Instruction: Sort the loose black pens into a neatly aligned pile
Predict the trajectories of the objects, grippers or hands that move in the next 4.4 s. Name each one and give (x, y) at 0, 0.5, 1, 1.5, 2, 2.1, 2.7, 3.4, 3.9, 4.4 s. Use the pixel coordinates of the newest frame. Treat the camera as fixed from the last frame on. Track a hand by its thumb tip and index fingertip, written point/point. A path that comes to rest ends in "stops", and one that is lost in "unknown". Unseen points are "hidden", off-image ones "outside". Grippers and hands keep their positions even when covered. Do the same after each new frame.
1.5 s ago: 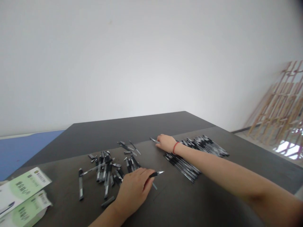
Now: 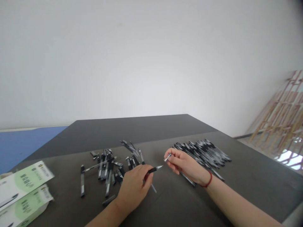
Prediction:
black gel pen: (152, 170) (151, 170) (154, 172) (158, 166) (154, 174) (154, 174) (164, 159) (165, 161) hidden hidden
clear and black pen cap: (168, 157) (163, 165) (163, 170) (165, 158) (161, 170) (161, 170) (172, 150) hidden hidden hidden
left hand: (150, 174)/(154, 172) (150, 174)/(154, 170) (151, 177)/(154, 172) (154, 178)/(156, 169) (153, 177)/(155, 177) (153, 177)/(156, 177) (150, 172)/(153, 161) (156, 186)/(161, 182) (168, 215)/(162, 212) (166, 212)/(161, 211)
right hand: (166, 158)/(165, 159) (165, 167)/(164, 166) (162, 173)/(161, 172) (166, 157)/(165, 159) (160, 171)/(159, 170) (161, 171)/(159, 170) (174, 148)/(171, 151) (163, 164)/(163, 160) (132, 158)/(135, 158) (126, 167)/(129, 164)

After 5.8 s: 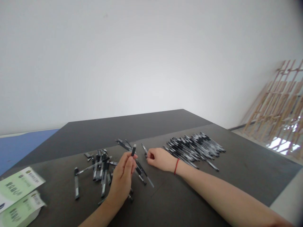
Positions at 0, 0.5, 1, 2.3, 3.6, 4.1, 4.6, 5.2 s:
black gel pen: (133, 152) (160, 189) (163, 189) (162, 189) (143, 162) stops
left hand: (133, 158)/(136, 159) (155, 191)/(159, 189) (159, 196)/(164, 188) (159, 195)/(159, 193) (143, 166)/(144, 173) stops
right hand: (149, 161)/(151, 161) (149, 156)/(148, 151) (131, 156)/(130, 155) (134, 161)/(138, 156) (161, 143)/(157, 147) stops

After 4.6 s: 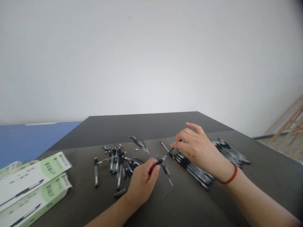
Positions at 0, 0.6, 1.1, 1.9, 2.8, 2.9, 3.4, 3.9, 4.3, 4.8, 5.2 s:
small silver pen tip: (136, 149) (136, 149) (136, 149) hidden hidden hidden (170, 149) (166, 157) (167, 160) stops
left hand: (158, 166)/(157, 174) (158, 165)/(157, 172) (159, 165)/(157, 171) (156, 165)/(159, 164) (158, 166)/(161, 169) (158, 167)/(160, 168) (158, 165)/(159, 168) (159, 167)/(162, 168) (157, 168)/(159, 164) stops
right hand: (178, 145)/(173, 148) (177, 145)/(172, 148) (169, 156)/(158, 150) (135, 152)/(134, 153) (139, 155)/(138, 153) (139, 152)/(137, 153) (169, 146)/(167, 145) (168, 159)/(166, 159) (167, 163)/(168, 162) (167, 163)/(168, 163) (166, 164)/(168, 164)

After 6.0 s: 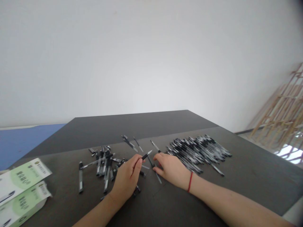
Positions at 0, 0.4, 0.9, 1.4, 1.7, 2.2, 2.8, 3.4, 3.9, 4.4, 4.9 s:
black gel pen: (144, 157) (144, 157) (145, 159) (145, 160) (150, 161) (177, 178) (181, 181) stops
black gel pen: hidden hidden hidden hidden hidden hidden hidden (151, 164) (166, 197) (170, 201) (145, 163)
left hand: (142, 160)/(144, 164) (143, 161)/(146, 161) (144, 163)/(147, 163) (144, 164)/(147, 164) (149, 167)/(152, 165) (149, 170)/(151, 172) (150, 172)/(152, 176) (146, 167)/(148, 166) (164, 203)/(166, 196) (165, 207)/(168, 198) (147, 166)/(149, 169)
right hand: (155, 170)/(155, 163) (158, 167)/(156, 166) (159, 148)/(159, 149) (158, 156)/(156, 157) (153, 157)/(152, 151) (164, 164)/(160, 156) (156, 153)/(159, 150) (151, 154)/(154, 158) (141, 158)/(139, 159) (132, 163)/(133, 161) (148, 143)/(148, 146)

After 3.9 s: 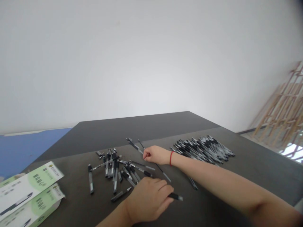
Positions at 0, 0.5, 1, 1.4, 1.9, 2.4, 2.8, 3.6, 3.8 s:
black gel pen: (173, 196) (178, 200) (152, 164) (151, 163) (150, 162) (149, 162) (150, 163) (168, 190) (167, 188)
thin pen ink refill: hidden hidden (152, 145) (166, 141) (165, 141) (165, 142) (160, 147) hidden hidden
left hand: (172, 202)/(173, 195) (174, 206)/(175, 198) (153, 167)/(156, 169) (154, 165)/(155, 169) (152, 165)/(154, 167) (151, 164)/(154, 167) (152, 165)/(154, 167) (168, 198)/(171, 200) (167, 195)/(170, 197)
right hand: (146, 160)/(145, 161) (139, 165)/(139, 163) (153, 145)/(153, 148) (165, 141)/(166, 143) (164, 142)/(165, 143) (164, 141)/(164, 144) (156, 154)/(157, 152) (124, 180)/(120, 178) (121, 184)/(118, 181)

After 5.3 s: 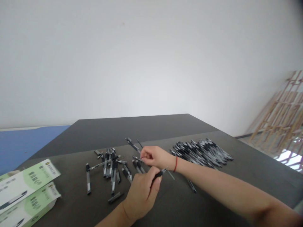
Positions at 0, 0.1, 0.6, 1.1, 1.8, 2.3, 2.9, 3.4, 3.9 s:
black gel pen: (158, 175) (155, 168) (154, 166) (154, 167) (157, 170) (157, 170) (153, 164) (169, 196) (174, 199)
small silver pen tip: hidden (157, 154) (165, 162) (166, 162) (164, 168) (162, 169) (159, 160) (180, 199) (185, 203)
left hand: (159, 178)/(162, 181) (156, 171)/(157, 173) (153, 169)/(153, 173) (153, 171)/(152, 174) (155, 174)/(153, 177) (155, 174)/(153, 177) (152, 168)/(152, 173) (165, 198)/(166, 198) (170, 204)/(167, 200)
right hand: (143, 162)/(142, 161) (157, 155)/(157, 156) (166, 162)/(167, 164) (167, 163)/(167, 164) (164, 171)/(165, 171) (164, 169)/(166, 172) (167, 161)/(165, 163) (159, 173)/(155, 167) (145, 161)/(142, 164)

